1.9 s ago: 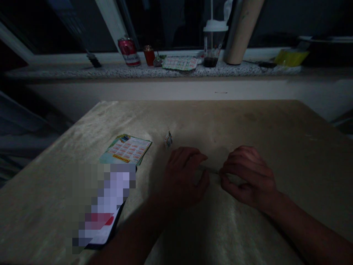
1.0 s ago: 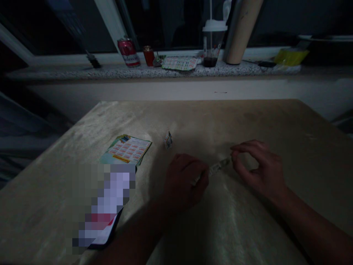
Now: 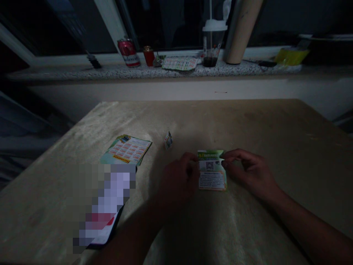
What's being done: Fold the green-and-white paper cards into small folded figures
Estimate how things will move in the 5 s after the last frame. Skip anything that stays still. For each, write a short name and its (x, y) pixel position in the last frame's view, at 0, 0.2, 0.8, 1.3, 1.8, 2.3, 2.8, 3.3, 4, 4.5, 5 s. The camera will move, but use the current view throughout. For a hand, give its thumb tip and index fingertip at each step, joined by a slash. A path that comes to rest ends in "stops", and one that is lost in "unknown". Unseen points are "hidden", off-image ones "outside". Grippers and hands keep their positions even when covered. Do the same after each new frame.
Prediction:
green-and-white paper card: (211, 170) (211, 172) (211, 176) (211, 176) (211, 176) (211, 176) (212, 176) (216, 173) (216, 177) (218, 184) (219, 179)
left hand: (197, 166)/(199, 164) (201, 172)/(201, 166) (208, 196)/(211, 178) (210, 195)/(211, 180) (209, 194)/(210, 180) (208, 195)/(208, 182) (203, 186)/(206, 178) (203, 173)/(204, 173) (207, 174)/(209, 168) (202, 176)/(207, 174) (207, 180)/(208, 166)
right hand: (224, 163)/(224, 162) (222, 164)/(222, 166) (221, 167)/(218, 169) (220, 187)/(216, 175) (222, 194)/(214, 181) (222, 195)/(215, 185) (224, 191)/(215, 185) (227, 172)/(226, 172) (220, 174)/(218, 172) (232, 178)/(222, 176) (236, 179)/(220, 183)

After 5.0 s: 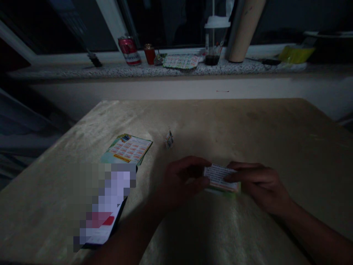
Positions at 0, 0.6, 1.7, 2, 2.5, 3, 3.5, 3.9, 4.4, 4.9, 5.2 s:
green-and-white paper card: (221, 180) (220, 184) (220, 183) (219, 182) (219, 182) (218, 182) (217, 184) (217, 185) (218, 186) (213, 182) (216, 182)
left hand: (209, 181)/(209, 167) (214, 186)/(215, 168) (212, 181)/(214, 180) (211, 180)/(214, 179) (212, 179)/(215, 178) (212, 177)/(214, 178) (211, 178)/(214, 180) (207, 174)/(209, 176) (207, 173)/(209, 175) (202, 167)/(203, 170) (204, 167)/(204, 168)
right hand: (238, 180)/(222, 184) (225, 182)/(221, 179) (228, 176)/(226, 177) (228, 176)/(226, 177) (228, 175)/(227, 175) (227, 175)/(226, 176) (227, 177)/(226, 181) (223, 179)/(220, 171) (227, 177)/(227, 187) (223, 177)/(227, 193) (223, 176)/(231, 194)

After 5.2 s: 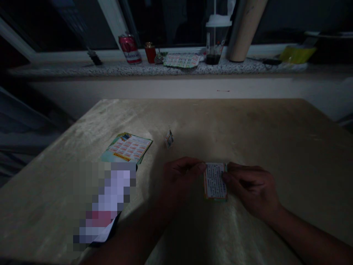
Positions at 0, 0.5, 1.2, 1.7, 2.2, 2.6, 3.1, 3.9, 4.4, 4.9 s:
green-and-white paper card: (216, 181) (211, 176) (210, 175) (207, 171) (204, 167) (214, 171) (217, 177) (219, 179) (219, 178) (217, 176)
left hand: (205, 166)/(204, 167) (200, 162)/(199, 165) (200, 162)/(199, 168) (197, 159)/(196, 164) (194, 156)/(194, 162) (200, 165)/(202, 166) (211, 176)/(214, 176) (212, 185)/(218, 189) (210, 182)/(219, 183) (208, 178)/(216, 179)
right hand: (223, 175)/(231, 194) (217, 174)/(227, 194) (216, 177)/(225, 198) (214, 176)/(223, 196) (215, 173)/(214, 184) (225, 169)/(225, 172) (222, 179)/(221, 179) (220, 181)/(221, 184) (222, 176)/(224, 183) (225, 173)/(224, 178)

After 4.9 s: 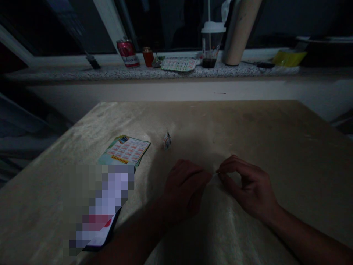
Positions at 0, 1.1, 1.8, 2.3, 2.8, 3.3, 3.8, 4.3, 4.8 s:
green-and-white paper card: (213, 177) (209, 174) (216, 188) (204, 175) (211, 177) (214, 182) (211, 185) (212, 183) (210, 180)
left hand: (204, 179)/(212, 180) (196, 170)/(200, 170) (210, 173)/(211, 173) (204, 176)/(201, 165) (206, 179)/(209, 178) (210, 185)/(212, 186) (208, 182)/(206, 187) (203, 181)/(208, 181) (199, 181)/(207, 180)
right hand: (221, 174)/(220, 179) (224, 171)/(222, 174) (215, 181)/(211, 170) (218, 180)/(215, 181) (224, 180)/(220, 179) (217, 183)/(216, 187) (214, 185)/(217, 189) (219, 181)/(219, 185) (220, 178)/(219, 180)

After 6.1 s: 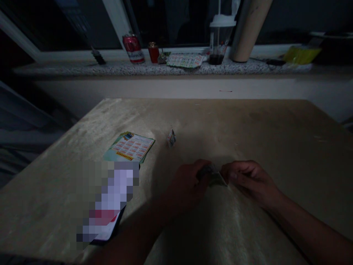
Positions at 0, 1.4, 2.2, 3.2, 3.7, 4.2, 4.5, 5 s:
green-and-white paper card: (215, 176) (221, 192) (211, 170) (215, 181) (215, 181) (215, 182) (215, 180) (215, 177)
left hand: (209, 177)/(215, 172) (210, 181)/(212, 182) (194, 178)/(214, 169) (206, 198)/(214, 196) (207, 198)/(216, 196) (207, 197)/(213, 196) (208, 196)/(211, 195) (209, 189)/(213, 187)
right hand: (229, 175)/(226, 183) (221, 175)/(213, 174) (225, 179)/(219, 181) (224, 189)/(219, 187) (223, 188)/(219, 188) (224, 188)/(217, 184) (223, 189)/(212, 181) (224, 190)/(213, 181)

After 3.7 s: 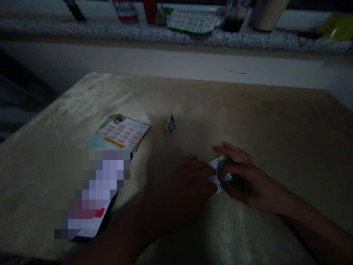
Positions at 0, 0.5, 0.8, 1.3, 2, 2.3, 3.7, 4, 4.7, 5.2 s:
left hand: (208, 193)/(218, 192) (208, 192)/(215, 191) (210, 192)/(213, 190) (211, 185)/(215, 182) (208, 174)/(205, 177) (208, 174)/(201, 177) (209, 174)/(202, 176) (210, 175)/(211, 174) (213, 181)/(212, 177) (224, 187)/(212, 173)
right hand: (225, 183)/(221, 182) (226, 183)/(219, 178) (226, 183)/(215, 175) (226, 185)/(215, 175) (225, 183)/(218, 174) (226, 183)/(217, 172) (225, 183)/(210, 173) stops

